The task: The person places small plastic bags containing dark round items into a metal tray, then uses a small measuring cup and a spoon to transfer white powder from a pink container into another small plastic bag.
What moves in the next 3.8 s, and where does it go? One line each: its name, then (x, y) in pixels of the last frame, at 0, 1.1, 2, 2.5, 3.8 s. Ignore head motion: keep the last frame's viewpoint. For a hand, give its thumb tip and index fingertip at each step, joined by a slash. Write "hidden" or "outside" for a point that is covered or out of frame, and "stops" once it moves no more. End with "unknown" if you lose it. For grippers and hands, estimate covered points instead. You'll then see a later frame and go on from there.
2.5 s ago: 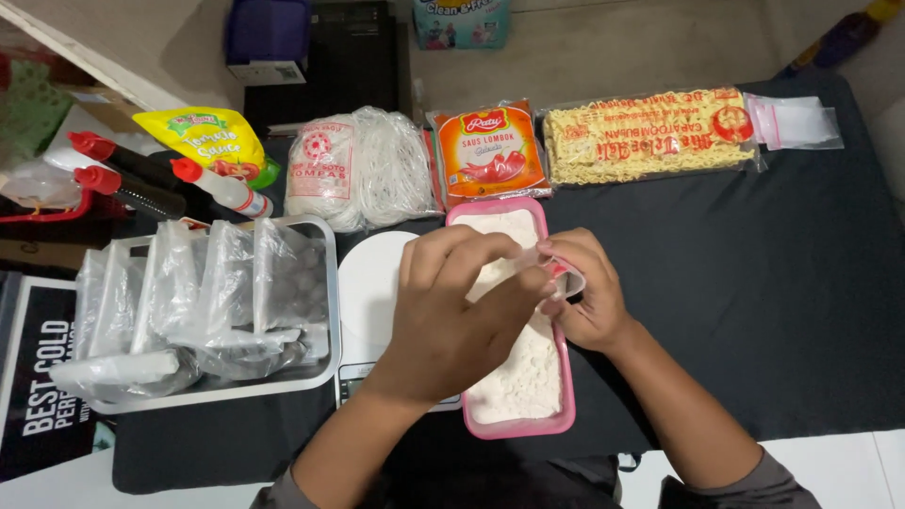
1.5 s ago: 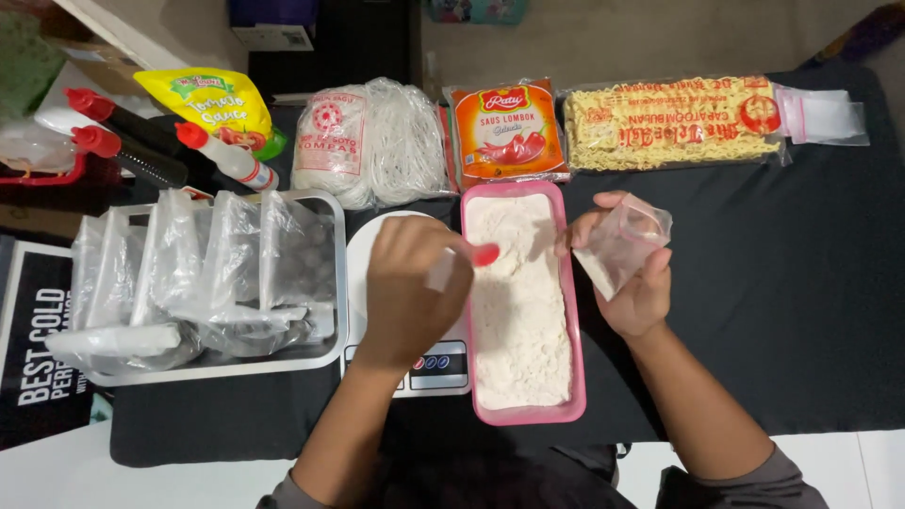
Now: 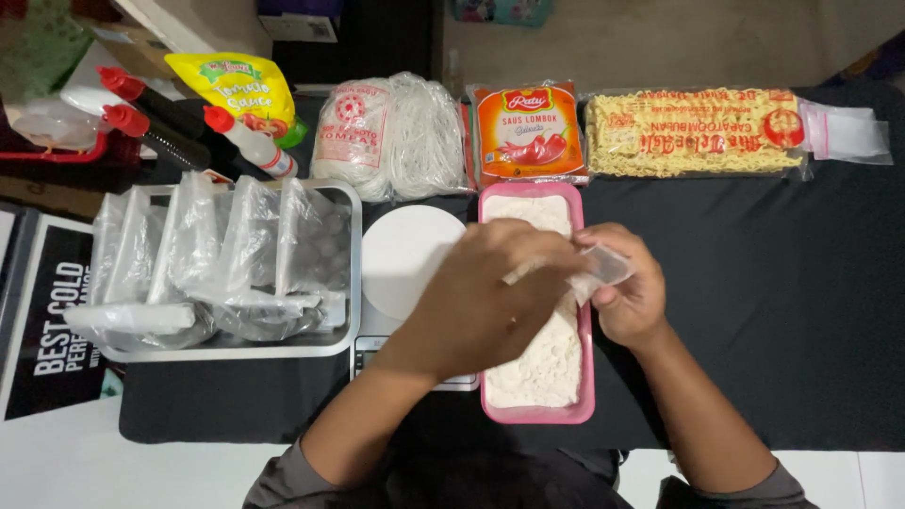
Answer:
small red plastic spoon: (544, 264) (501, 256) (515, 242) (577, 279) (506, 256)
small clear zip bag: (597, 271) (652, 243) (578, 272) (584, 276) (612, 257)
left hand: (560, 287)/(590, 266) (521, 252)/(485, 266) (495, 215)/(480, 249) (575, 263)/(588, 265) (502, 242)/(490, 247)
right hand: (604, 297)/(588, 241) (696, 260)/(624, 206) (562, 315)/(571, 232) (564, 313)/(569, 236) (615, 295)/(598, 219)

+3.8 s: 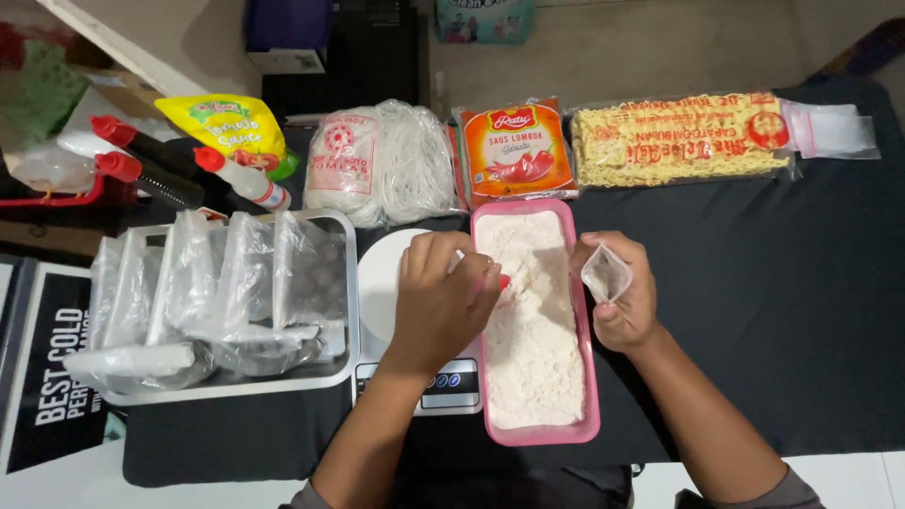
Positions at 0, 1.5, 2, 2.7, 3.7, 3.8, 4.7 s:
small red plastic spoon: (499, 280) (491, 264) (491, 274) (492, 269) (483, 261) (478, 256) (598, 300)
small clear zip bag: (605, 274) (639, 262) (594, 291) (601, 288) (598, 288) (594, 287) (583, 292)
left hand: (494, 266)/(482, 271) (489, 259)/(477, 267) (484, 261)/(480, 267) (490, 261)/(478, 266) (457, 247)/(447, 273) (449, 241)/(441, 270) (593, 303)/(588, 301)
right hand: (611, 313)/(589, 236) (659, 306)/(614, 207) (621, 326)/(567, 252) (623, 327)/(577, 256) (601, 329)/(578, 251) (601, 332)/(578, 250) (586, 333)/(568, 252)

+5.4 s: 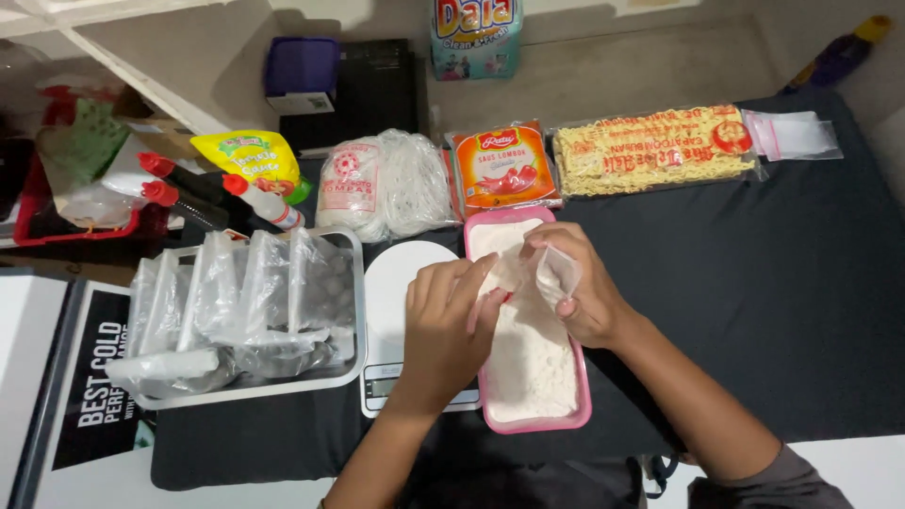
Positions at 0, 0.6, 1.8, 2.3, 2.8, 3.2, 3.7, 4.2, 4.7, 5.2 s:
small clear zip bag: (554, 277) (515, 289) (514, 263) (517, 271) (492, 267) (498, 269) (510, 276) (489, 274) (499, 281) (523, 275)
left hand: (498, 288)/(492, 258) (497, 285)/(513, 289) (484, 274)/(505, 240) (499, 271)/(511, 271) (486, 275)/(494, 274) (490, 276)/(501, 274) (501, 283)/(510, 284) (487, 273)/(495, 279) (498, 277)/(507, 281) (512, 278)/(521, 277)
right hand: (569, 312)/(533, 241) (539, 254)/(529, 264) (555, 261)/(541, 276) (566, 276)/(549, 247) (587, 237)/(510, 224) (520, 284)/(508, 224) (504, 318)/(498, 238) (614, 242)/(596, 224) (529, 320)/(529, 239) (521, 309)/(506, 233)

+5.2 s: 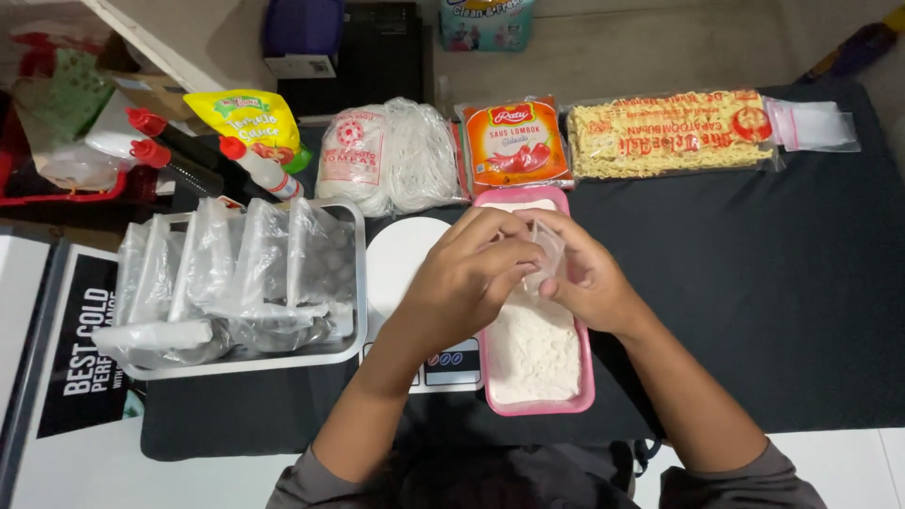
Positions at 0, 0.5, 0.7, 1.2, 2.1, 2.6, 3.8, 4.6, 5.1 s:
small red plastic spoon: (512, 266) (513, 254) (511, 262) (512, 252) (494, 258) (473, 232) (547, 258) (487, 239) (487, 249)
small clear zip bag: (542, 257) (575, 255) (576, 258) (578, 265) (569, 265) (559, 264) (563, 275) (573, 266) (576, 262)
left hand: (532, 259)/(542, 259) (523, 256)/(511, 243) (518, 254)/(507, 253) (510, 243)/(508, 246) (500, 247)/(490, 259) (449, 219)/(446, 237) (552, 264)/(560, 265) (484, 229)/(482, 231) (497, 240)/(485, 250)
right hand: (537, 291)/(523, 212) (579, 292)/(562, 218) (577, 294)/(558, 221) (583, 305)/(562, 226) (563, 299)/(550, 232) (537, 296)/(546, 229) (543, 306)/(538, 238) (573, 304)/(555, 230) (586, 291)/(555, 222)

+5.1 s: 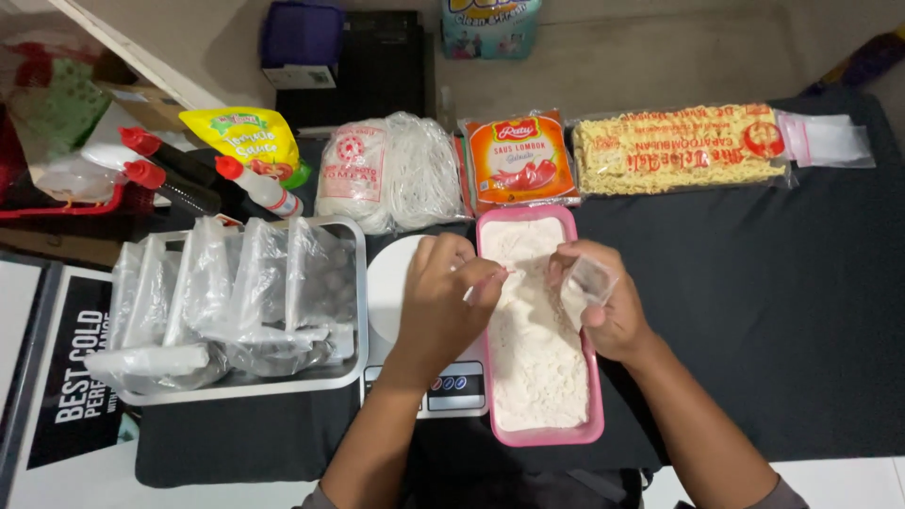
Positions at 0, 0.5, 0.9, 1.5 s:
small clear zip bag: (585, 288) (563, 287) (573, 278) (572, 280)
right hand: (596, 321)/(563, 245) (566, 329)/(543, 256) (582, 311)/(545, 239) (575, 317)/(550, 251)

